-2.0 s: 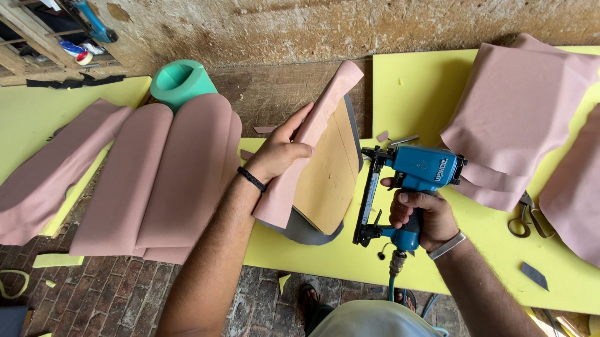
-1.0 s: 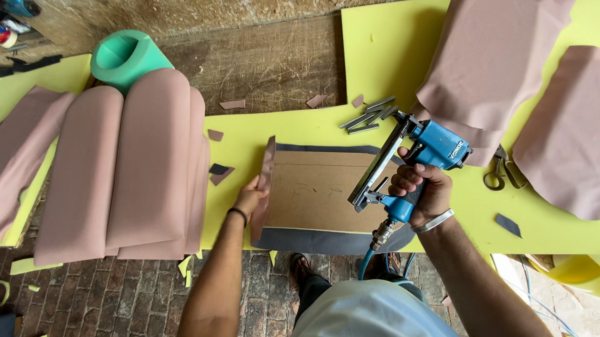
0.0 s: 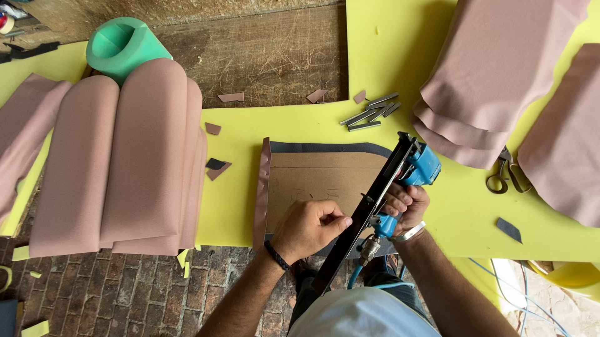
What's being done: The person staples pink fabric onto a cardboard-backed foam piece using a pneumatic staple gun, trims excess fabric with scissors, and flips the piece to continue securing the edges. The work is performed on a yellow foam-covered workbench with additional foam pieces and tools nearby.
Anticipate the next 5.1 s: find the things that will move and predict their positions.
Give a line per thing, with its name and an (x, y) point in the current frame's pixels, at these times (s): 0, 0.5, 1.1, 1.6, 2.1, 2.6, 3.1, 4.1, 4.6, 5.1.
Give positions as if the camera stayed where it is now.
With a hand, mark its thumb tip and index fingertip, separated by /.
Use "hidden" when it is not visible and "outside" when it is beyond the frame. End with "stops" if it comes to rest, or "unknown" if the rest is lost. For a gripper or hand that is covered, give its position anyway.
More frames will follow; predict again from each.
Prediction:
blue pneumatic staple gun: (398, 183) (395, 177) (266, 201) (323, 192) (467, 194) (461, 200) stops
cardboard-backed foam panel with pink fabric: (326, 187) (326, 187) (326, 187) (326, 187) (336, 193) (339, 197) (353, 142) (343, 137) (343, 137) (342, 142)
left hand: (349, 222)/(341, 223) (320, 199)/(335, 186) (303, 218)/(308, 223) (272, 234)/(278, 236) (279, 206)/(264, 194) (280, 210)/(257, 194) (321, 221)/(308, 204) (323, 68)/(321, 65) (352, 93)/(338, 66) (345, 110)/(345, 89)
right hand: (411, 185)/(400, 177) (408, 179)/(393, 165) (314, 207)/(323, 206) (360, 197)/(369, 200) (462, 211)/(479, 183) (421, 216)/(424, 209) (417, 110)/(421, 90) (357, 107)/(371, 83) (358, 104)/(369, 61) (360, 96)/(358, 72)

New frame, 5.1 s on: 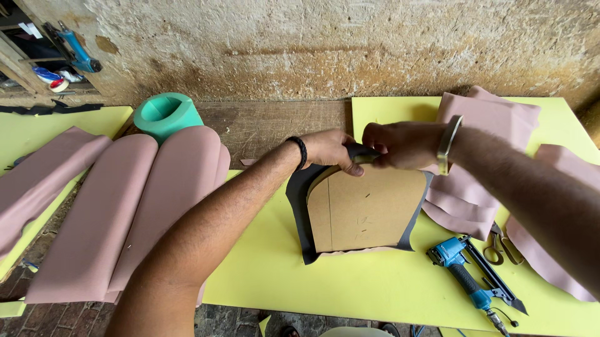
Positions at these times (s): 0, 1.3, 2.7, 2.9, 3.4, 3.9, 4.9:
blue pneumatic staple gun: (466, 269) hidden (420, 213) (402, 208) (410, 215) (432, 246) (449, 264)
cardboard-backed foam panel with pink fabric: (361, 204) (348, 212) (342, 205) (338, 209) (338, 203) (324, 249) (306, 258)
left hand: (360, 178)/(358, 162) (359, 165)/(372, 166) (352, 182)/(355, 160) (353, 185)/(358, 160) (341, 177)/(345, 142) (261, 242)/(256, 229) (368, 306)/(367, 313)
right hand: (374, 167)/(371, 149) (365, 182)/(363, 179) (404, 243)/(410, 244) (388, 235)/(393, 237) (395, 243)/(400, 246) (432, 271)/(440, 244) (484, 257)/(498, 239)

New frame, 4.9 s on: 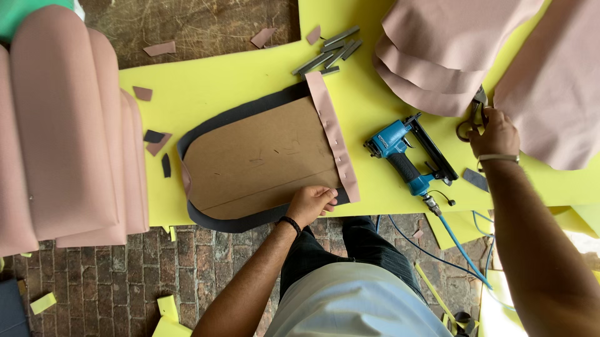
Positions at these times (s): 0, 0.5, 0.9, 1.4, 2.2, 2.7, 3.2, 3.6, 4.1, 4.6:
cardboard-backed foam panel with pink fabric: (265, 156) (264, 155) (265, 156) (260, 153) (256, 160) (255, 166) (275, 172) (277, 181) stops
large metal scissors: (477, 112) (479, 135) (428, 229) (370, 244) (389, 245) (365, 236) (315, 177) (296, 159) (300, 147) (332, 141)
small pink fabric offcut: hidden hidden hidden hidden hidden (333, 224) (216, 58) stops
left hand: (333, 192)/(334, 196) (346, 193)/(348, 198) (352, 198)/(352, 202) (344, 199)/(342, 206) (337, 216)/(338, 222) (334, 233)/(334, 233) (299, 109)/(291, 106) (334, 122)/(324, 126) (330, 117)/(325, 122) (327, 122)/(326, 125)
right hand: (463, 125)/(485, 101) (460, 160)/(483, 164) (406, 269)/(405, 272) (375, 284)/(369, 291) (406, 270)/(413, 286) (377, 271)/(390, 278) (308, 211)/(308, 227) (279, 187)/(278, 207) (285, 174)/(280, 194) (346, 179)/(347, 201)

